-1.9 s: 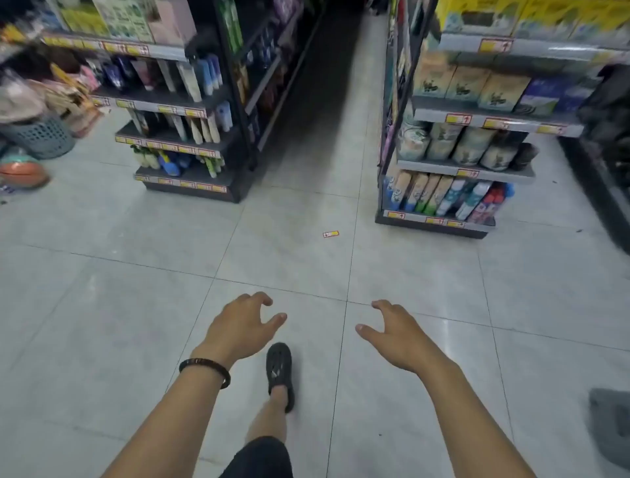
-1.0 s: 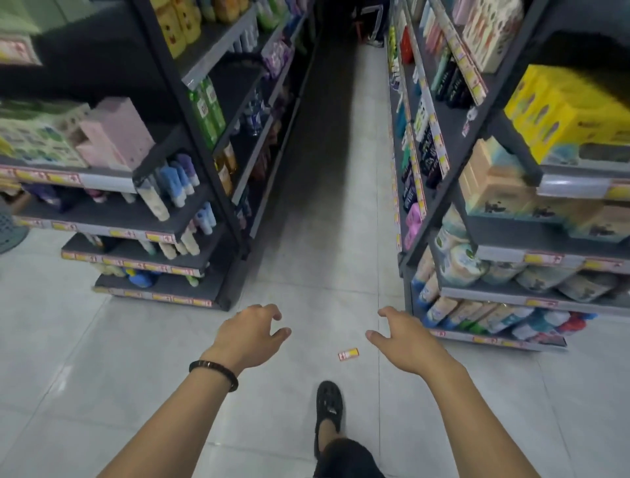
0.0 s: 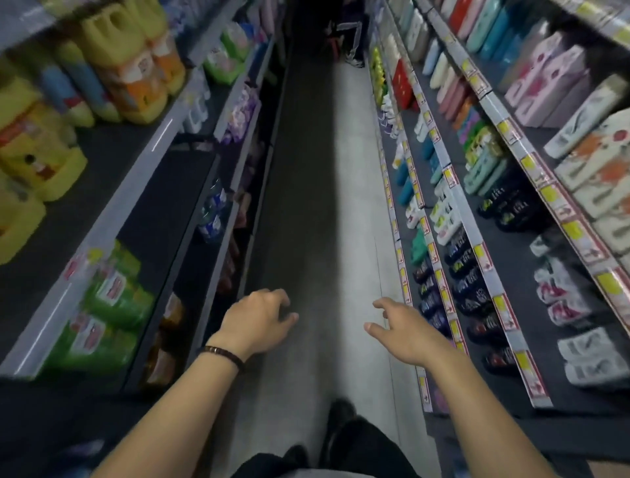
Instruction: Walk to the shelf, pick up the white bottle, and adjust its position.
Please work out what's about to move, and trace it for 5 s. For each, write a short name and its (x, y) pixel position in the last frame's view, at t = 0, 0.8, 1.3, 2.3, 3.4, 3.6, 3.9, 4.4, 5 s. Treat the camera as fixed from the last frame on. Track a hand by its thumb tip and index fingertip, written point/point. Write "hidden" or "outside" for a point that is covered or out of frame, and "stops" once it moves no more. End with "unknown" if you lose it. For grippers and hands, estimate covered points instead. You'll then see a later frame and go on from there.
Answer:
left hand: (298, 314)/(288, 303) (316, 113)/(310, 117) (307, 54)/(302, 58) outside outside outside outside outside outside
right hand: (367, 323)/(375, 303) (352, 112)/(357, 112) (339, 59)/(344, 62) outside outside outside outside outside outside

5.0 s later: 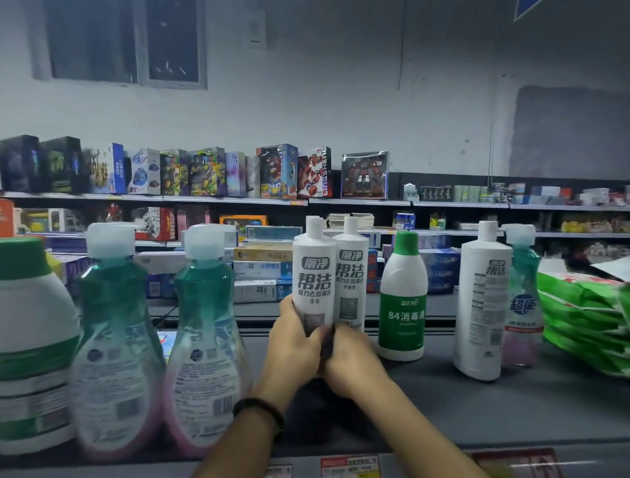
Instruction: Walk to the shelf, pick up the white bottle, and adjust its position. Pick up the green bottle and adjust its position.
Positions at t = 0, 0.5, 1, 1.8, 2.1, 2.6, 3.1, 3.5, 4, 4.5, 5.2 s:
tall white cleaner bottle: (482, 306) (482, 306) (482, 306) (482, 318) (470, 325) (415, 326) (384, 315) (366, 303) (359, 297) stops
green and pink pump bottle: (207, 345) (207, 345) (207, 345) (207, 345) (207, 345) (207, 345) (207, 345) (207, 345) (207, 345) (207, 345) (260, 339)
left hand: (326, 326)/(307, 299) (327, 330)/(287, 295) (454, 383)/(437, 375) (458, 370)/(443, 352) (494, 337)/(439, 307) (416, 333)/(404, 301) (327, 342)/(286, 300) (323, 356)/(296, 319) (326, 356)/(302, 319) (255, 376)/(262, 363) (240, 364)/(236, 328)
right hand: (313, 358)/(318, 341) (333, 352)/(342, 331) (483, 347)/(518, 330) (463, 369)/(483, 341) (438, 371)/(479, 351) (413, 401)/(407, 334) (373, 380)/(391, 340) (339, 359)/(383, 330) (339, 353)/(375, 328) (286, 360)/(291, 352) (265, 399)/(269, 355)

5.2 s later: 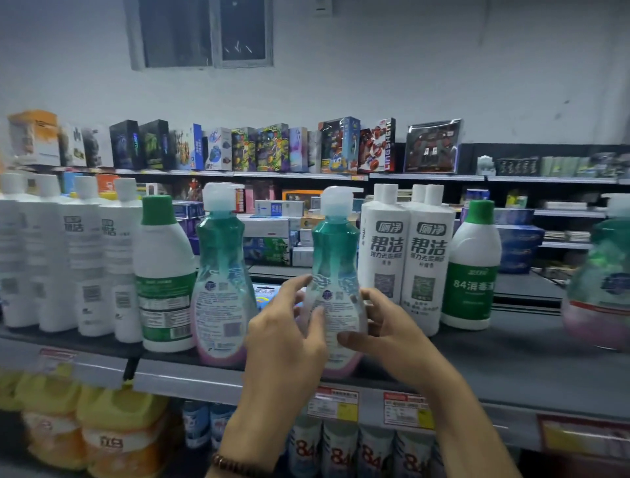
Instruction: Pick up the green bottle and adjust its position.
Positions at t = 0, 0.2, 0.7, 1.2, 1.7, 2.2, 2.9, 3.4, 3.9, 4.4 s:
green and pink pump bottle: (335, 286) (384, 288) (424, 287) (530, 299) outside outside stops
green and pink pump bottle: (222, 279) (222, 279) (222, 279) (222, 279) (222, 279) (222, 279) (222, 279) (222, 279) (231, 281) (356, 282)
left hand: (320, 302)/(316, 273) (370, 290)/(367, 279) (452, 297)/(421, 279) (530, 305)/(524, 294) outside/(610, 360) outside/(616, 366) (468, 360)/(454, 346) (205, 345)/(185, 310) (213, 336)/(201, 290) (344, 276)/(336, 274)
right hand: (338, 336)/(341, 302) (377, 339)/(392, 308) (411, 348)/(447, 307) (494, 347)/(540, 318) (624, 343)/outside outside (513, 333)/(525, 346) (227, 307)/(253, 276) (227, 314)/(242, 290) (335, 311)/(366, 290)

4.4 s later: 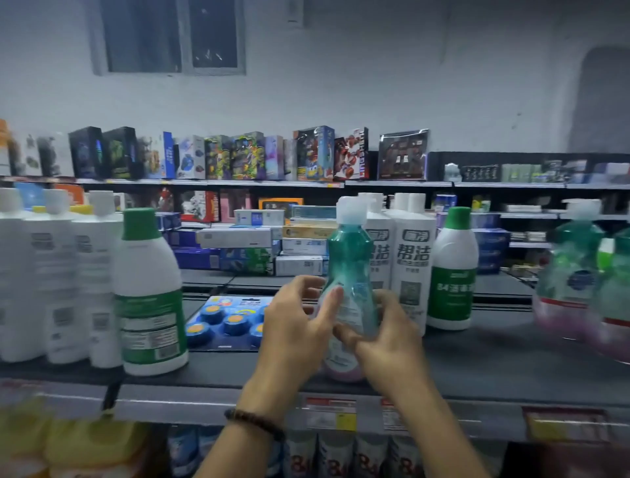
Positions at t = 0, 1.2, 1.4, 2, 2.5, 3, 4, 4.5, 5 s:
green and pink pump bottle: (615, 291) (615, 291) (628, 283) outside outside stops
green and pink pump bottle: (349, 291) (528, 292) (544, 287) (566, 281) stops
white disinfectant bottle with green cap and label: (149, 295) (149, 295) (149, 295) (149, 295) (149, 295) (149, 295) (206, 297) (332, 297) (394, 301)
left hand: (337, 285)/(329, 284) (526, 328)/(507, 291) (542, 317)/(523, 284) (569, 310)/(550, 282) (510, 332)/(503, 322) (296, 366)/(275, 351) (167, 346)/(168, 344) (332, 272)/(315, 245) (416, 279)/(395, 235)
right hand: (329, 321)/(358, 297) (517, 348)/(543, 316) (607, 341)/outside (618, 342)/outside (561, 326)/(562, 319) (300, 322)/(305, 321) (185, 327)/(209, 297) (315, 322)/(334, 296) (379, 342)/(408, 301)

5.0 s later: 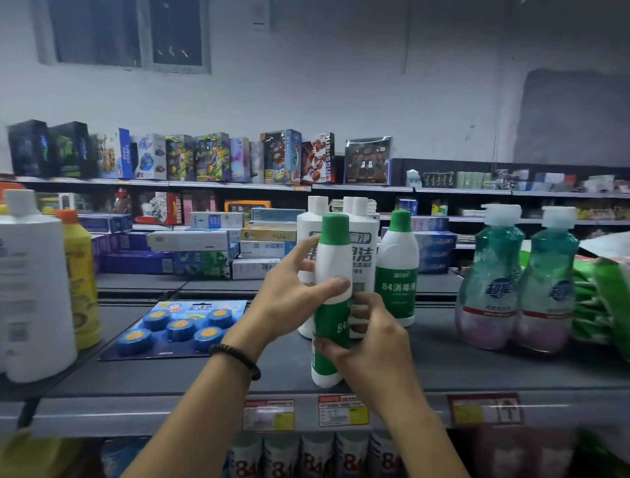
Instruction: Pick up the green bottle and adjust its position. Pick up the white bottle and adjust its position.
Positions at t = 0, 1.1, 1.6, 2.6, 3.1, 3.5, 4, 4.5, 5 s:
white disinfectant bottle with green cap and label: (332, 301) (413, 281) (405, 279) hidden hidden hidden hidden (412, 271) (412, 271)
tall white cleaner bottle: (31, 291) (31, 291) (31, 291) (31, 291) (31, 284) (22, 286) (59, 280) (265, 270) (358, 284)
left hand: (349, 279)/(333, 238) (394, 342)/(381, 341) (394, 342)/(383, 341) (3, 367)/outside (26, 355)/outside (38, 336)/outside (86, 333)/(63, 289) (278, 321)/(269, 278) (370, 342)/(356, 307)
right hand: (316, 341)/(344, 300) (386, 312)/(435, 290) (389, 314)/(430, 288) (7, 320)/(51, 293) (33, 325)/(26, 307) (9, 335)/(53, 308) (36, 321)/(69, 281) (241, 296)/(270, 266) (337, 300)/(367, 282)

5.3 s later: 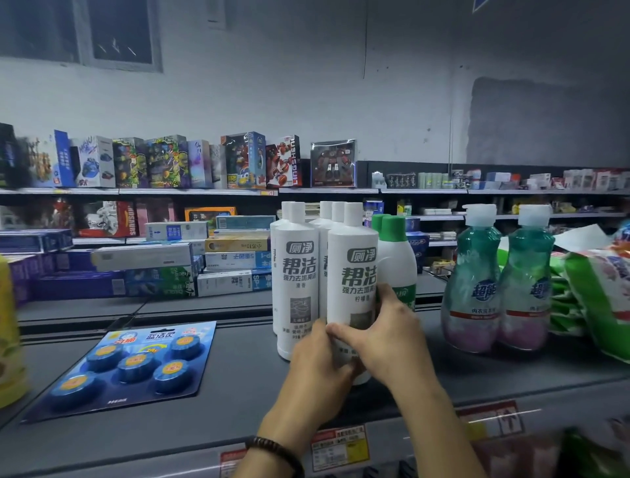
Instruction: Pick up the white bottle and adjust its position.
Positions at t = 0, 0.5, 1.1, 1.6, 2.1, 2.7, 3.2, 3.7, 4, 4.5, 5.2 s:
tall white cleaner bottle: outside outside outside outside outside outside outside (86, 285) (202, 290) (252, 293) (256, 285)
left hand: (362, 355)/(345, 328) (352, 359)/(336, 334) (19, 430)/(4, 428) outside outside outside outside (74, 374)/(66, 341) (199, 366)/(184, 342) (257, 350)/(240, 334) (252, 343)/(239, 325)
right hand: (326, 325)/(359, 293) (345, 317)/(375, 294) (46, 359)/(70, 354) outside outside outside outside (10, 341)/(80, 281) (158, 325)/(211, 282) (247, 345)/(268, 311) (252, 347)/(271, 314)

